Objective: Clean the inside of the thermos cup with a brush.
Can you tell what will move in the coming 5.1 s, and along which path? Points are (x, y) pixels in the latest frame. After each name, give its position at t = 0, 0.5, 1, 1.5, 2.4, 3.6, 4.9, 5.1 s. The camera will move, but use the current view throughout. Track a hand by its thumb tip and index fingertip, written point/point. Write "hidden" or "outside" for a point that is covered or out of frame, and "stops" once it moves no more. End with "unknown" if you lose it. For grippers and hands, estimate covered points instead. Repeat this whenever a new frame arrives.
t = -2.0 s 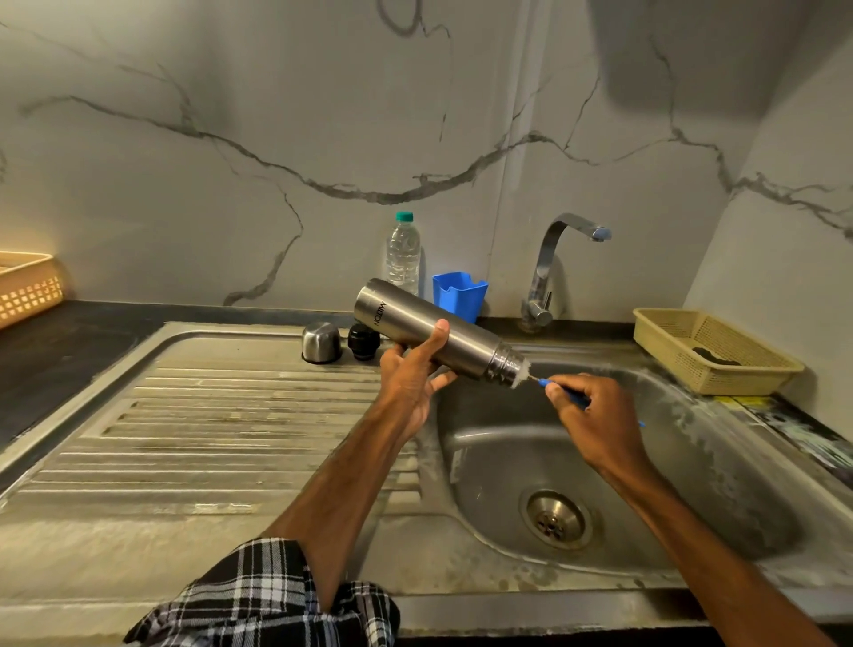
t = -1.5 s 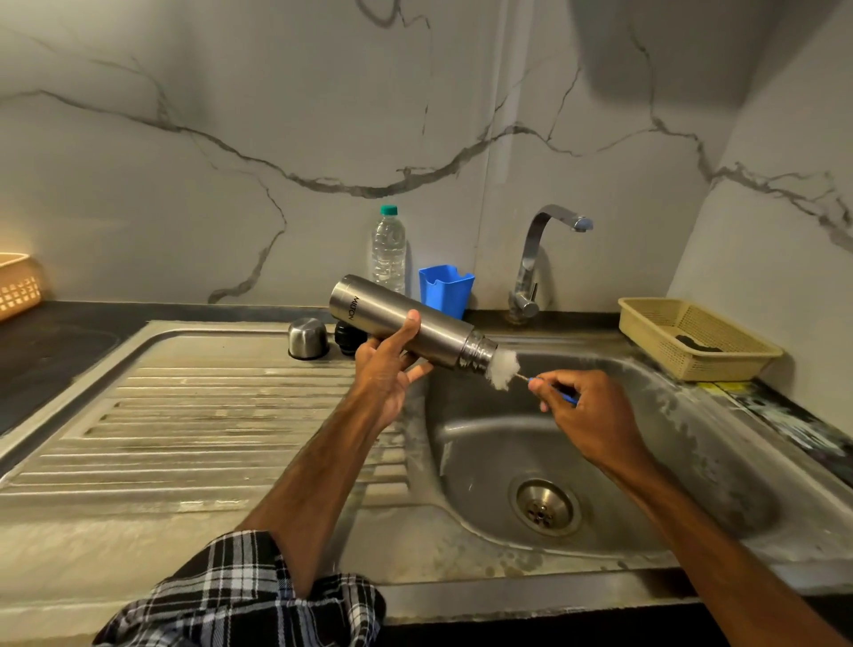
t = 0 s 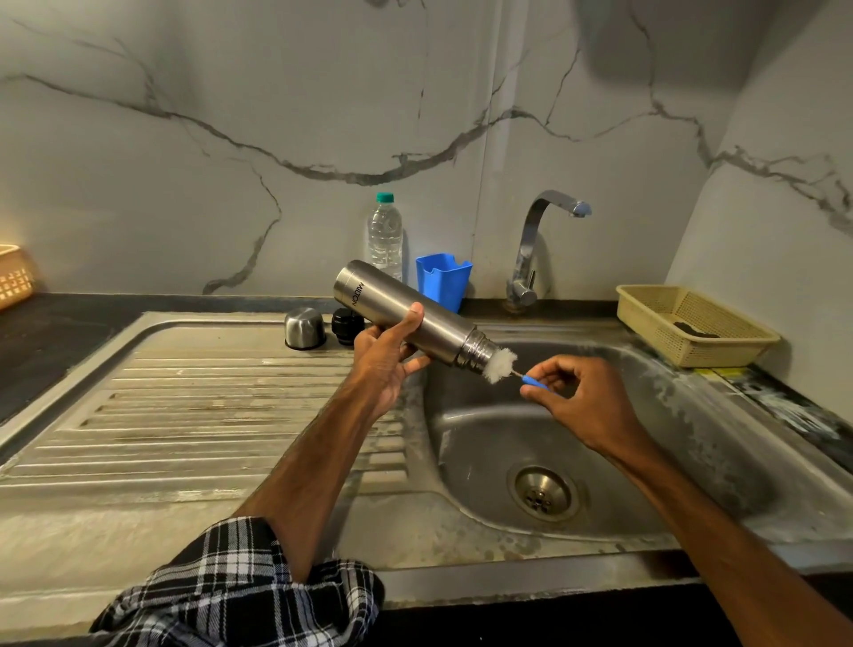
stainless steel thermos: (414, 316) (412, 316) (418, 318) (418, 319) (416, 308) (429, 315) (447, 318) (446, 321)
blue and white bottle brush: (503, 365) (499, 363) (499, 370) (504, 374) (525, 338) (531, 345) (543, 360) (543, 363)
left hand: (420, 315)/(411, 317) (417, 315)/(407, 320) (423, 312)/(410, 319) (429, 316)/(414, 317) (428, 307)/(413, 310) (440, 313)/(415, 314) (454, 317)/(437, 316) (454, 321)/(438, 321)
right hand: (522, 392)/(528, 379) (519, 387)/(526, 380) (521, 376)/(518, 394) (511, 381)/(507, 390) (562, 351)/(567, 335) (563, 359)/(570, 366) (573, 350)/(579, 383) (565, 355)/(576, 388)

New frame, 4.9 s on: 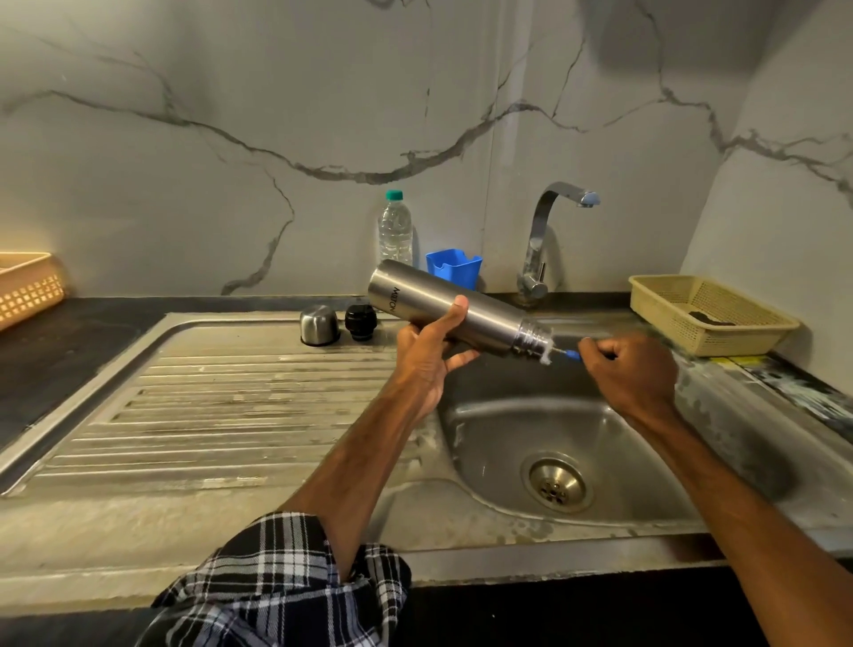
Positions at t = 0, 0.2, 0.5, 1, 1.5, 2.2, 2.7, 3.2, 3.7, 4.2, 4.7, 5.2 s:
stainless steel thermos: (457, 311) (456, 314) (441, 314) (441, 311) (444, 315) (451, 311) (436, 307) (445, 311) (446, 309) (432, 311) (438, 309) (428, 310)
blue and white bottle brush: (553, 351) (554, 354) (538, 357) (542, 342) (544, 341) (551, 350) (543, 337) (548, 353) (545, 350) (530, 346) (540, 343) (533, 337)
left hand: (464, 310)/(447, 309) (464, 313)/(449, 314) (453, 312)/(432, 315) (452, 307)/(427, 312) (457, 312)/(434, 315) (462, 315)/(442, 313) (447, 305)/(425, 307) (453, 312)/(437, 310) (454, 313)/(439, 309) (443, 308)/(424, 309) (445, 304)/(428, 308) (436, 306)/(417, 312)
right hand: (583, 340)/(590, 373) (576, 345)/(587, 378) (547, 367)/(542, 367) (561, 350)/(553, 350) (571, 350)/(564, 353) (562, 353)/(552, 356) (575, 343)/(564, 349) (562, 347)/(551, 369) (574, 346)/(567, 376) (555, 362)/(550, 357) (551, 356)/(549, 335) (570, 354)/(570, 330)

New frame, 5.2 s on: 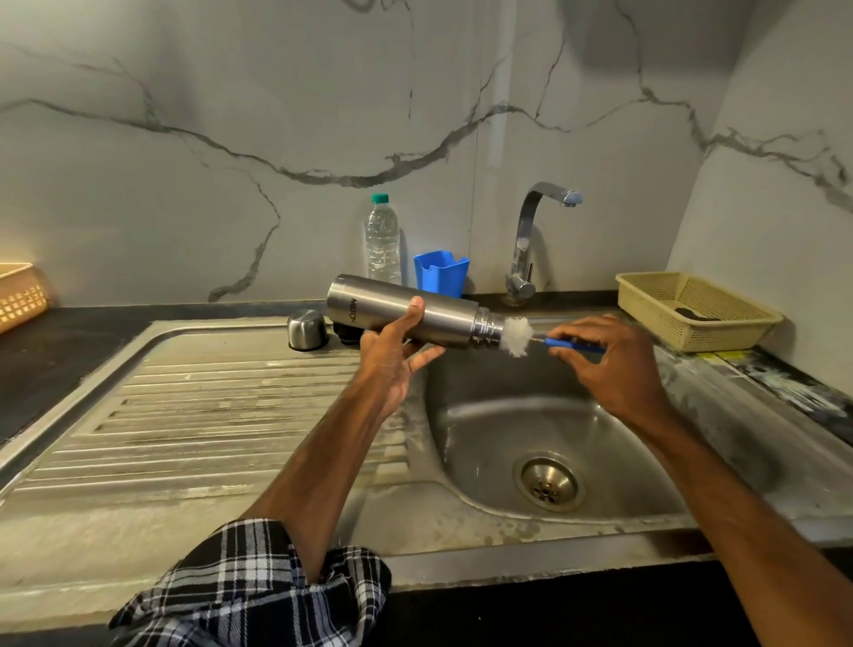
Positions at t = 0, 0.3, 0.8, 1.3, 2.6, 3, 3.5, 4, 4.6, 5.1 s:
stainless steel thermos: (414, 312) (410, 307) (432, 312) (409, 309) (432, 309) (409, 302) (439, 309) (418, 310) (407, 304) (430, 309)
blue and white bottle brush: (520, 336) (520, 331) (530, 341) (517, 331) (532, 337) (517, 333) (536, 368) (523, 344) (519, 335) (524, 346)
left hand: (422, 308)/(404, 314) (419, 300)/(404, 308) (435, 307)/(418, 312) (417, 303)/(405, 311) (437, 303)/(429, 307) (417, 298)/(410, 301) (439, 307)/(432, 305) (429, 305)/(410, 312) (416, 299)/(401, 308) (432, 308)/(421, 308)
right hand: (556, 352)/(556, 329) (554, 342)/(551, 332) (535, 350)/(536, 332) (558, 346)/(561, 325) (531, 339)/(531, 328) (549, 338)/(544, 354) (542, 355)/(543, 390) (552, 354)/(551, 356) (553, 351)/(560, 332) (543, 349)/(543, 371)

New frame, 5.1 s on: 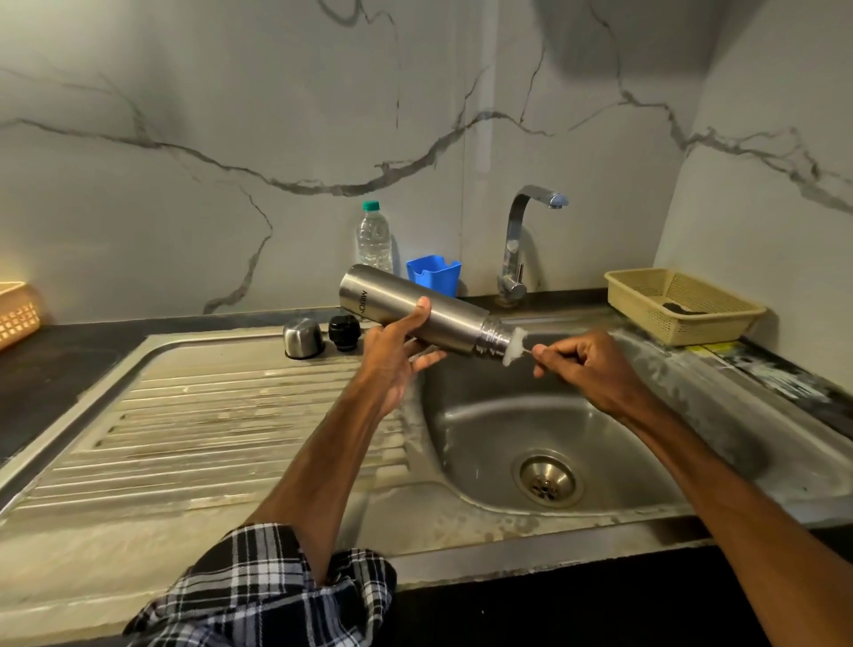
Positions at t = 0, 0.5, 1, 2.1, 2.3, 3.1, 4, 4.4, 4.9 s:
stainless steel thermos: (424, 312) (401, 307) (269, 276) (344, 311) (344, 311) (409, 326) (395, 329) (392, 325) (385, 324)
blue and white bottle brush: (517, 345) (508, 342) (531, 351) (482, 350) (483, 300) (492, 278) (476, 346) (491, 355) (495, 370)
left hand: (425, 311)/(415, 312) (412, 302)/(398, 309) (287, 268)/(266, 285) (355, 303)/(335, 308) (355, 305)/(332, 309) (395, 302)/(418, 315) (383, 315)/(401, 325) (379, 309)/(402, 321) (373, 310)/(391, 327)
right hand: (535, 348)/(536, 369) (533, 349)/(538, 374) (577, 360)/(586, 385) (530, 365)/(529, 369) (535, 328)/(537, 323) (516, 321)/(499, 327) (514, 370)/(529, 397) (526, 377)/(551, 414) (539, 393)/(566, 424)

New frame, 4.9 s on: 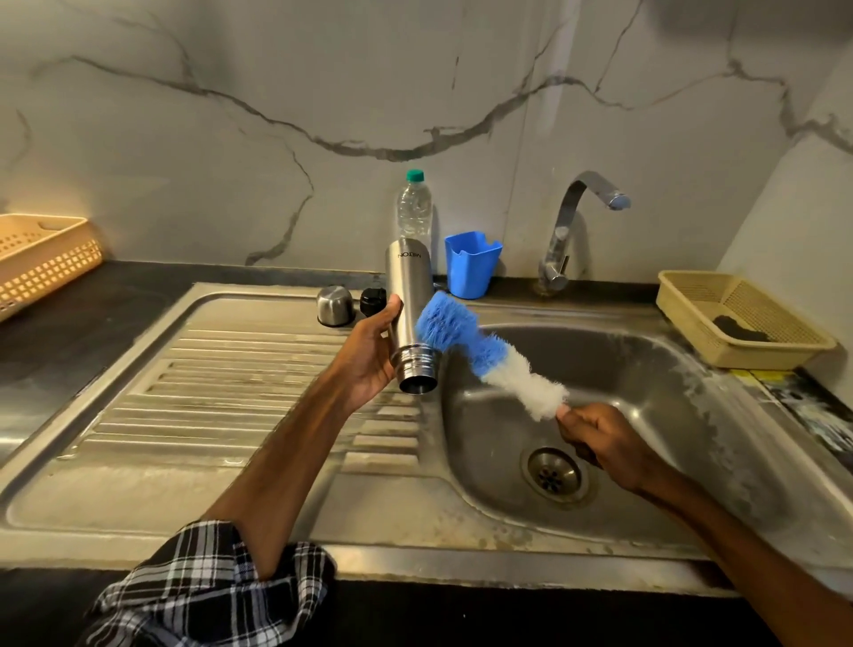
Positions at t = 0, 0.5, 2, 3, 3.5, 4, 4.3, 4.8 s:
stainless steel thermos: (413, 313) (411, 314) (427, 326) (447, 338) (458, 345) (466, 356) (470, 356) (466, 345)
blue and white bottle brush: (517, 378) (521, 385) (512, 383) (540, 351) (549, 344) (557, 346) (564, 340) (577, 333)
left hand: (402, 301)/(419, 315) (401, 300)/(418, 316) (416, 314)/(429, 327) (437, 327)/(445, 338) (450, 332)/(456, 343) (458, 337)/(467, 352) (459, 337)/(473, 353) (460, 331)/(481, 346)
right hand: (557, 410)/(578, 445) (561, 405)/(588, 448) (559, 406)/(582, 446) (576, 386)/(591, 427) (582, 378)/(595, 422) (592, 375)/(602, 419) (599, 373)/(606, 414) (602, 370)/(614, 415)

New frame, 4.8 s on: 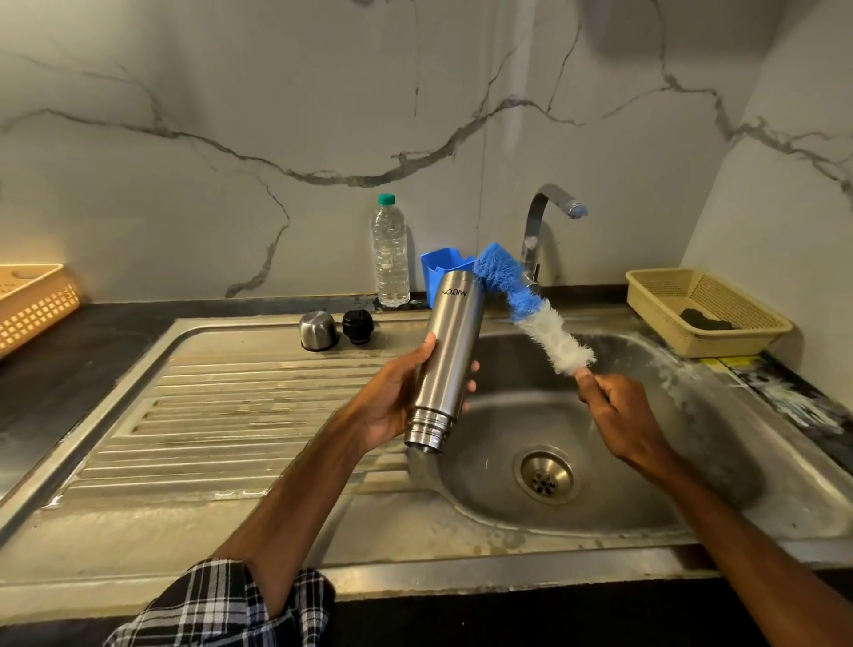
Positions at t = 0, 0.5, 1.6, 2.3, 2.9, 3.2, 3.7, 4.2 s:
stainless steel thermos: (446, 358) (451, 360) (436, 354) (412, 340) (396, 331) (394, 329) (392, 328) (409, 332)
blue and white bottle brush: (552, 336) (541, 343) (529, 362) (515, 375) (504, 383) (509, 380) (503, 387) (509, 375)
left hand: (439, 344)/(461, 357) (443, 345)/(452, 357) (422, 343)/(438, 351) (397, 323)/(417, 338) (382, 317)/(401, 332) (377, 316)/(398, 330) (381, 314)/(406, 325) (395, 319)/(413, 331)
right hand: (579, 370)/(595, 412) (569, 370)/(589, 415) (563, 391)/(579, 427) (555, 398)/(576, 432) (546, 404)/(571, 439) (548, 404)/(574, 440) (546, 402)/(571, 439) (548, 396)/(567, 434)

